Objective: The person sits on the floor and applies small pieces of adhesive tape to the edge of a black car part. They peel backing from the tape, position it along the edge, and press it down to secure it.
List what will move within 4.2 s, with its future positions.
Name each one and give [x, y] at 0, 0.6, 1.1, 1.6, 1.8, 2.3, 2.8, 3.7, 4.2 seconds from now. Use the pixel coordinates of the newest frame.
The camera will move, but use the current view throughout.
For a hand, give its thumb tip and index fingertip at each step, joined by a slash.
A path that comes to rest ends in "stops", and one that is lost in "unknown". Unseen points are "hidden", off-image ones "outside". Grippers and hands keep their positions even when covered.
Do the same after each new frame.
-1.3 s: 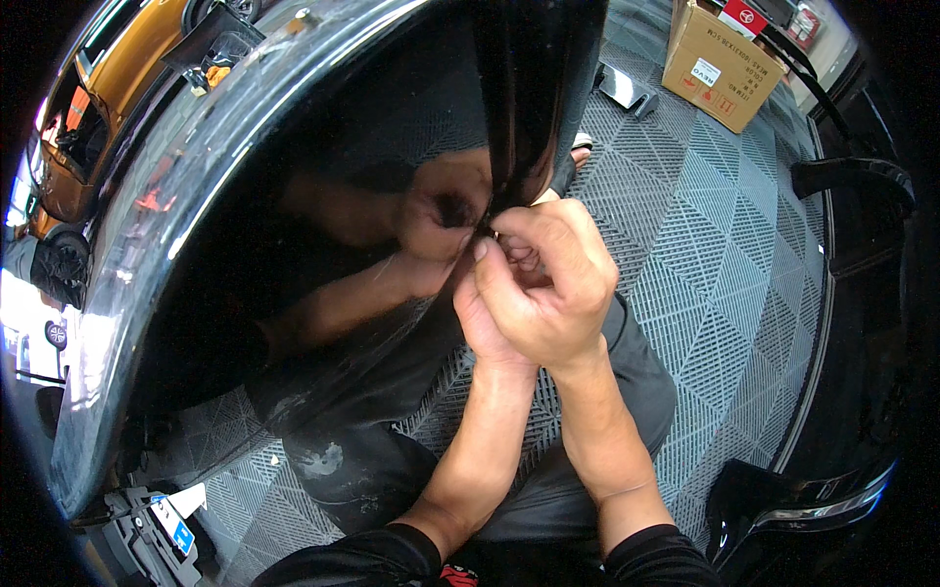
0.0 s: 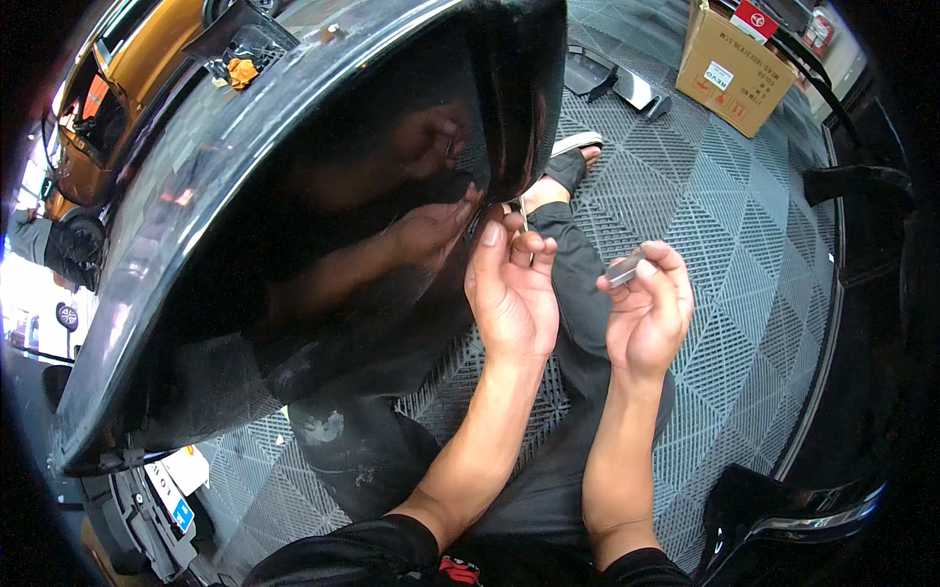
thin strip of black tape: [524, 217] [519, 234] [521, 219] [521, 230] [528, 242] [454, 290] [431, 323] [434, 335] [432, 383]
slim silver utility knife: [624, 269] [563, 159] [561, 166] [560, 174] [560, 177] hidden hidden hidden hidden
left hand: [484, 232]/[503, 216] [487, 204]/[503, 199] [502, 233]/[518, 234] [519, 260]/[529, 265] [498, 265]/[505, 270] [460, 291]/[444, 275] [439, 331]/[431, 312] [444, 348]/[435, 314] [406, 392]/[420, 366]
right hand: [643, 258]/[641, 243] [543, 165]/[546, 127] [500, 140]/[516, 106] [514, 135]/[519, 107] [582, 156]/[567, 140] [489, 261]/[488, 216] [457, 268]/[472, 197] [517, 313]/[525, 291] [518, 362]/[527, 343]

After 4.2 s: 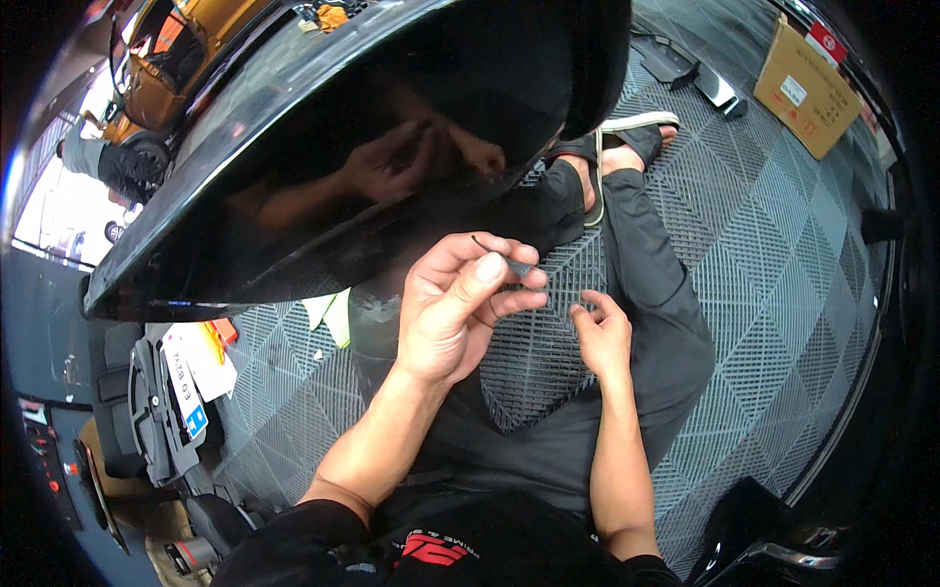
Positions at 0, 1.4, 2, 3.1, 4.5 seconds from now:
thin strip of black tape: [507, 260] hidden [408, 271] hidden hidden
left hand: [481, 263]/[498, 242] [475, 276]/[419, 203] [422, 285]/[311, 233] [403, 343]/[368, 300] [312, 406]/[290, 408]
right hand: [573, 309]/[584, 295] [567, 315]/[580, 296] [577, 308]/[581, 288] [584, 313]/[582, 294] [734, 286]/[715, 275]

